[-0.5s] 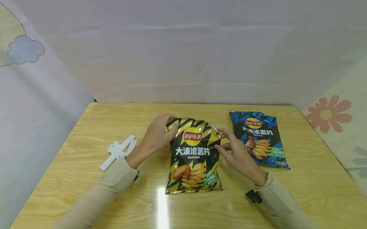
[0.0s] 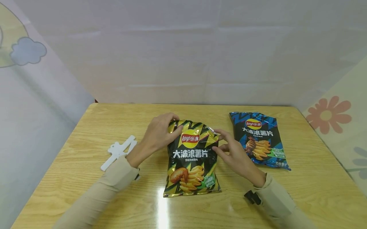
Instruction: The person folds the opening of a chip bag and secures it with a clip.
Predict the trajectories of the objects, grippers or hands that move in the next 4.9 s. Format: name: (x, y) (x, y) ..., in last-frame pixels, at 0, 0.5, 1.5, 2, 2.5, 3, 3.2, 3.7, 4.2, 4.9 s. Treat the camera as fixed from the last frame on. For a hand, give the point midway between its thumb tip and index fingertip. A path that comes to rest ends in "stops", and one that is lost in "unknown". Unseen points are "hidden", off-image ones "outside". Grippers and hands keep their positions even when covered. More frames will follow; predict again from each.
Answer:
left hand: (184, 124) (186, 123) (193, 125) (195, 125) (195, 126) (196, 128) (195, 128) (194, 129) (192, 130) (191, 132)

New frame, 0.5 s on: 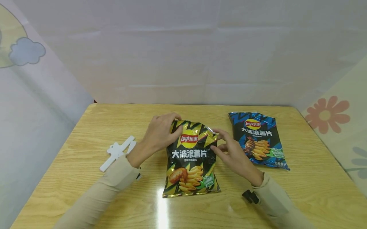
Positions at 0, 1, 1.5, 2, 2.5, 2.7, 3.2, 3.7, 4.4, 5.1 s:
left hand: (186, 123) (192, 125) (194, 126) (194, 127) (195, 128) (194, 128) (193, 129) (191, 130) (190, 132) (194, 128)

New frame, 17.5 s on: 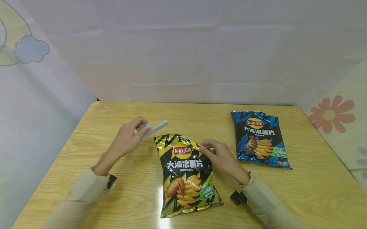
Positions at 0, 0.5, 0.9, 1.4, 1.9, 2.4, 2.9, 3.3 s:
white plastic bag clip: (149, 132) (152, 130) (155, 129) (163, 129) (168, 131) (174, 133) (179, 135) (182, 137)
left hand: (153, 126) (155, 125) (159, 125) (167, 125) (172, 127) (179, 128) (185, 131) (188, 133)

